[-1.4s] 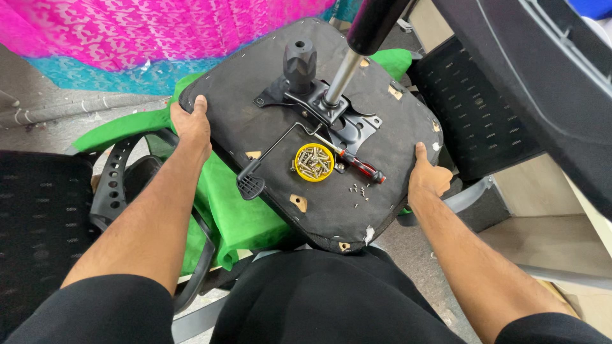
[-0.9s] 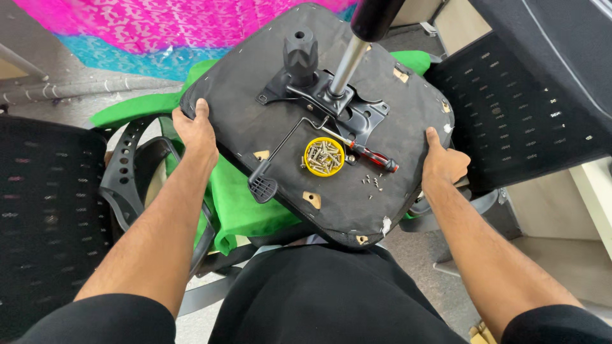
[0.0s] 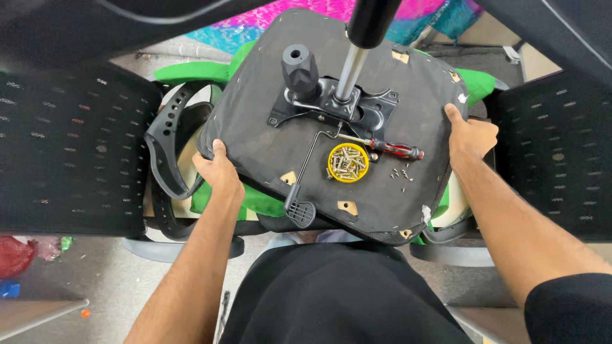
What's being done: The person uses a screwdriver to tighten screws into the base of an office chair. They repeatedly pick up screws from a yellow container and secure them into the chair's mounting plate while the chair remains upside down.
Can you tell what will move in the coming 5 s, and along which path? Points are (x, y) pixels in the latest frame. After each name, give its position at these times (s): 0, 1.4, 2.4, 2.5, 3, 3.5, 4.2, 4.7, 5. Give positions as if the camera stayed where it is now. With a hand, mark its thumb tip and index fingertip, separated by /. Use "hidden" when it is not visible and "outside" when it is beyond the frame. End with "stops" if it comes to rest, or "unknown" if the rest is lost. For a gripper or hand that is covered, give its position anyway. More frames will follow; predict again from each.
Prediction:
black office chair with wheeled base: (333, 124) (332, 117) (339, 123) (339, 121) (342, 134) (289, 143) (328, 130) (325, 129) (322, 130)
left hand: (217, 142)/(207, 144) (221, 94)/(208, 115) (220, 105)/(214, 128) (220, 114)/(216, 137) (229, 167)/(228, 181) (229, 175)/(238, 191) (239, 162)/(234, 177) (235, 114)/(221, 128) (239, 99)/(224, 115)
right hand: (448, 108)/(461, 136) (423, 161)/(427, 184) (429, 153)/(437, 181) (432, 150)/(440, 174) (437, 122)/(454, 144) (423, 128)/(438, 134) (425, 139)/(445, 136) (420, 184)/(427, 200) (420, 182)/(405, 190)

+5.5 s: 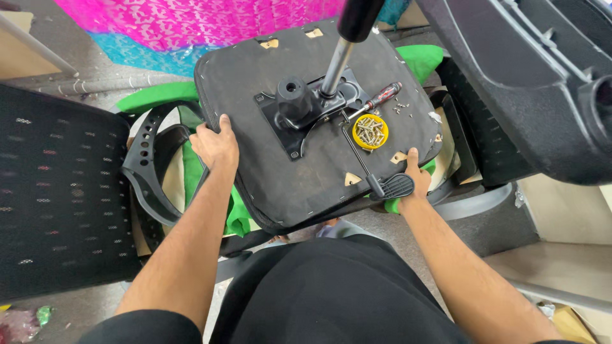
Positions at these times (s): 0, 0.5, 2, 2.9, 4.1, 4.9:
left hand: (225, 116)/(204, 124) (292, 151)/(276, 124) (292, 153)/(287, 125) (282, 150)/(286, 134) (297, 165)/(294, 153) (299, 163)/(295, 152)
right hand: (415, 150)/(409, 165) (395, 158)/(386, 155) (362, 185)/(364, 170) (372, 140)/(380, 138) (302, 159)/(299, 152) (297, 155)/(304, 155)

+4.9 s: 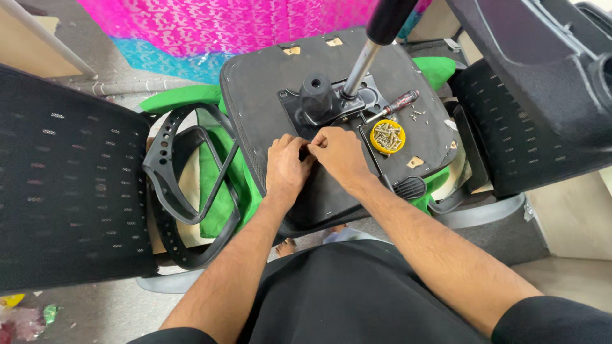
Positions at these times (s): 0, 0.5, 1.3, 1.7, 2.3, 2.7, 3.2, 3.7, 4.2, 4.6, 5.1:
red and black screwdriver: (395, 106) (395, 106) (395, 106) (395, 106) (395, 106) (395, 106) (395, 106) (393, 105) (405, 91) (386, 75) (356, 84)
right hand: (310, 146)/(317, 147) (313, 148)/(312, 139) (324, 150)/(319, 139) (320, 151)/(316, 137) (318, 153)/(313, 146) (331, 135)/(327, 128) (405, 128)/(401, 116) (400, 91)/(425, 92) (413, 77)/(431, 65) (396, 68)/(418, 37) (349, 95)/(382, 47)

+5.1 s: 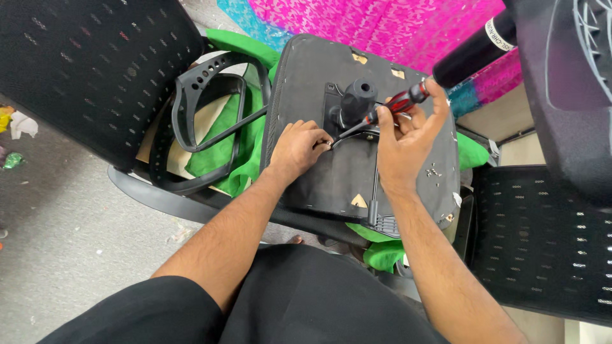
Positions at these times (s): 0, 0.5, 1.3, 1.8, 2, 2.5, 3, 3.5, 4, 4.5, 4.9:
red and black screwdriver: (392, 106) (372, 106) (371, 108) (370, 108) (371, 108) (372, 113) (367, 107) (360, 108) (357, 105) (365, 108) (364, 109)
left hand: (327, 147)/(329, 143) (327, 147)/(329, 142) (328, 146)/(331, 141) (328, 147)/(331, 142) (329, 146)/(331, 142) (329, 149)/(332, 142) (331, 150)/(331, 142) (332, 148)/(337, 140) (332, 149)/(335, 143) (330, 157)/(334, 143) (335, 154)/(337, 122)
right hand: (381, 111)/(429, 86) (359, 117)/(394, 85) (355, 119)/(390, 89) (355, 119)/(388, 90) (355, 118)/(390, 89) (355, 119)/(387, 92) (361, 115)/(383, 86) (357, 120)/(375, 90) (347, 113)/(368, 88) (355, 113)/(376, 91) (353, 115)/(374, 91)

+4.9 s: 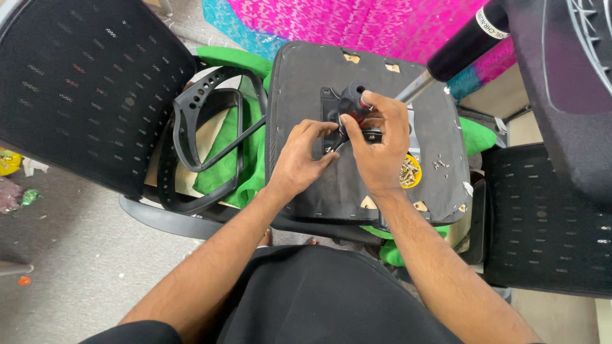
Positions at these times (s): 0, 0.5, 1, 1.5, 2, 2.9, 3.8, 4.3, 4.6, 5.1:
left hand: (335, 159)/(332, 127) (355, 138)/(347, 111) (353, 143)/(356, 96) (358, 132)/(351, 98) (353, 137)/(351, 105) (350, 135)/(346, 108) (355, 133)/(345, 111) (348, 119)/(350, 90) (358, 105)/(370, 95) (362, 106)/(360, 96)
right hand: (348, 119)/(366, 94) (355, 120)/(369, 98) (356, 127)/(372, 105) (358, 124)/(370, 103) (360, 133)/(364, 109) (350, 129)/(363, 107) (351, 126)/(371, 107) (361, 126)/(374, 105) (361, 128)/(377, 108) (361, 123)/(389, 100)

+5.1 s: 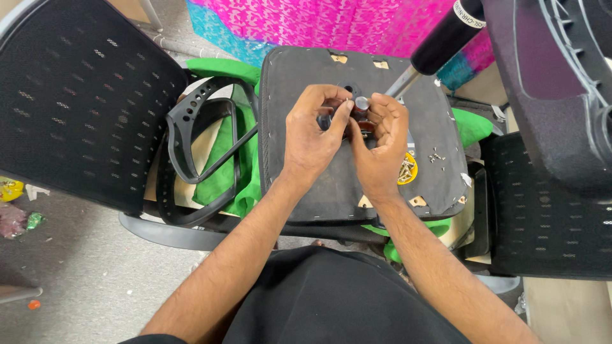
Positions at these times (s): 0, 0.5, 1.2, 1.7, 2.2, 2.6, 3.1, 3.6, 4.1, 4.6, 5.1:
red and black screwdriver: (356, 112) (353, 110) (357, 112) (353, 119) (348, 115) (350, 111) (354, 108) (352, 109) (350, 110) (348, 107) (346, 104)
left hand: (349, 103)/(346, 94) (361, 104)/(363, 94) (353, 113)/(348, 84) (347, 131)/(343, 113) (344, 132)/(338, 108) (345, 130)/(338, 105) (347, 132)/(341, 97) (346, 130)/(345, 97) (349, 128)/(341, 102) (350, 128)/(342, 97) (343, 124)/(341, 95)
right hand: (350, 121)/(374, 96) (348, 124)/(374, 96) (348, 121)/(374, 94) (341, 128)/(360, 104) (337, 125)/(364, 107) (340, 124)/(366, 103) (348, 120)/(370, 98) (345, 121)/(361, 96) (344, 122)/(360, 97) (347, 120)/(359, 97) (353, 117)/(358, 99)

